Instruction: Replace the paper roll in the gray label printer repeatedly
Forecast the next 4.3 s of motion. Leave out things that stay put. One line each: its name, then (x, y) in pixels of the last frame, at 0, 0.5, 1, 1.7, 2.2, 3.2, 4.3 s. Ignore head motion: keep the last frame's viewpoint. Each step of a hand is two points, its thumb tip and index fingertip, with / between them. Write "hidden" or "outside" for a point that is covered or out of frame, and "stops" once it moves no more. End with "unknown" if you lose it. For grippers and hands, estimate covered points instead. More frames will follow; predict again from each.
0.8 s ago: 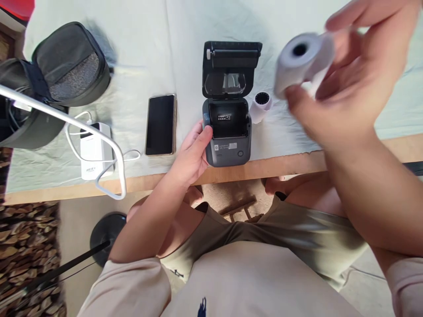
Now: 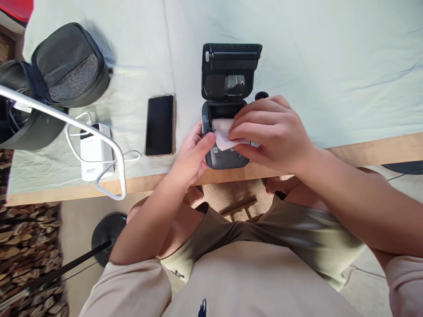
white paper roll with narrow core: (229, 132) (229, 137) (230, 154) (222, 163) (221, 165) (234, 137) (319, 52)
left hand: (220, 127)/(218, 126) (234, 144)/(219, 128) (231, 153)/(219, 124) (210, 128)/(222, 125) (204, 118)/(212, 128) (218, 128)/(222, 125) (211, 122)/(216, 125)
right hand: (232, 139)/(232, 143) (248, 122)/(253, 121) (243, 125)/(235, 103) (228, 147)/(216, 116) (229, 154)/(216, 108) (253, 123)/(240, 120) (291, 76)/(297, 55)

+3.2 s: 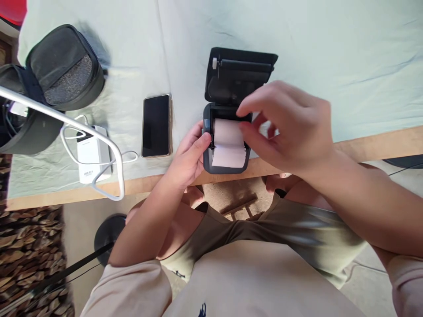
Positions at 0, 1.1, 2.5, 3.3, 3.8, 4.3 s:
thin paper roll with wide black core: (257, 97) (257, 97) (263, 91) (229, 129) (223, 135) (228, 138)
white paper roll with narrow core: (229, 136) (313, 46) (280, 77) stops
left hand: (213, 127)/(218, 124) (205, 121)/(212, 124) (205, 124)/(213, 123) (215, 128)/(219, 127) (230, 148)/(215, 129) (229, 158)/(214, 112)
right hand: (247, 121)/(234, 118) (285, 71)/(291, 50) (249, 101)/(254, 75) (235, 124)/(229, 125) (228, 141)/(229, 141) unknown

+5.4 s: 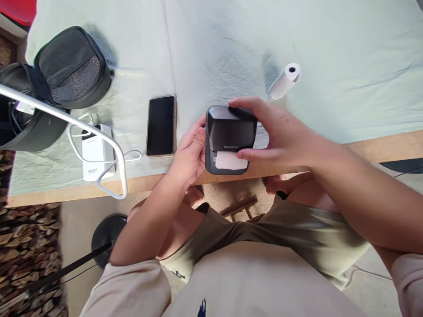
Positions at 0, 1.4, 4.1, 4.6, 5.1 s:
thin paper roll with wide black core: (230, 159) (319, 83) (256, 114) (256, 114) hidden
left hand: (209, 120)/(216, 119) (209, 124)/(215, 114) (209, 122)/(214, 116) (209, 124)/(212, 112) (214, 133)/(212, 112)
right hand: (236, 152)/(223, 111) (286, 98)/(276, 71) (285, 78)/(293, 43) (254, 90)/(253, 72) (258, 122)/(250, 53)

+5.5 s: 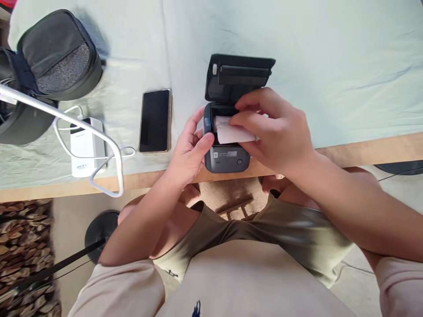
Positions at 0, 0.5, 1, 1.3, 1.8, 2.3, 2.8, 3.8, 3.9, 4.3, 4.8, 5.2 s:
gray label printer: (227, 138) (226, 139) (229, 139) (226, 140) (225, 141) (228, 142) (228, 141) (232, 146) (233, 148) (227, 137) (221, 133) (221, 132)
white paper roll with narrow core: (234, 129) (228, 137) (230, 149) (228, 162) (226, 164) (229, 165) (228, 164) (237, 143) (238, 144) (347, 64) (287, 82) (288, 85)
left hand: (211, 129)/(209, 108) (224, 141)/(208, 109) (229, 157)/(215, 113) (220, 146)/(211, 112) (219, 140)/(218, 120) (202, 119)/(215, 120) (204, 118)/(212, 119) (217, 144)/(225, 120) (218, 145)/(226, 121) (208, 122)/(213, 119) (201, 119)/(208, 119) (199, 119)/(204, 119)
right hand: (239, 126)/(232, 127) (230, 157)/(234, 144) (254, 123)/(242, 88) (232, 148)/(225, 121) (236, 149)/(222, 127) (237, 154)/(222, 113) (238, 156)/(220, 114) (246, 143)/(238, 133) (244, 144)/(237, 134) (308, 75)/(308, 39) (277, 99)/(279, 74) (255, 125)/(253, 94)

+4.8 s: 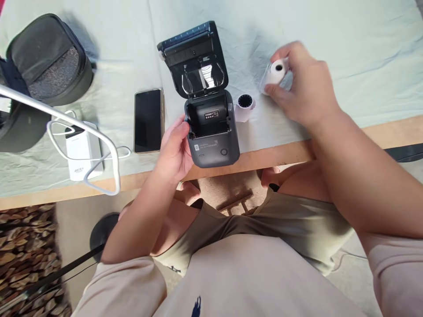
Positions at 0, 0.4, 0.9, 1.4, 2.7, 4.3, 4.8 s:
gray label printer: (212, 129) (211, 128) (212, 128) (216, 132) (219, 137) stops
thin paper roll with wide black core: (245, 107) (245, 107) (242, 104) hidden (217, 130) (223, 159) (221, 157)
left hand: (190, 117)/(198, 116) (188, 116)/(195, 116) (192, 117)/(197, 114) (202, 121)/(199, 118) (204, 129)/(207, 117) (225, 155)/(207, 111) (206, 129)/(210, 111)
right hand: (267, 93)/(267, 68) (246, 120)/(242, 89) (243, 113)/(231, 95) unknown

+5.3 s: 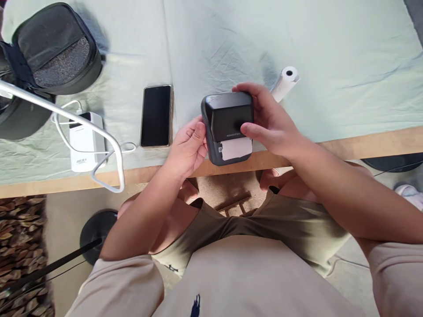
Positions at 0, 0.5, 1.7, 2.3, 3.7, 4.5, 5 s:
gray label printer: (228, 128) (227, 127) (234, 144) (223, 128) (225, 130) (225, 129) (228, 132)
thin paper roll with wide black core: (236, 149) (231, 151) (239, 140) (300, 78) (257, 109) (257, 109) hidden
white paper roll with narrow core: (284, 84) (284, 84) (284, 84) hidden hidden (349, 48) (238, 127)
left hand: (206, 117)/(216, 120) (204, 116)/(210, 120) (227, 143)/(232, 133) (206, 112)/(215, 116) (211, 117)/(217, 117) (214, 119)/(220, 118) (219, 119)/(220, 123)

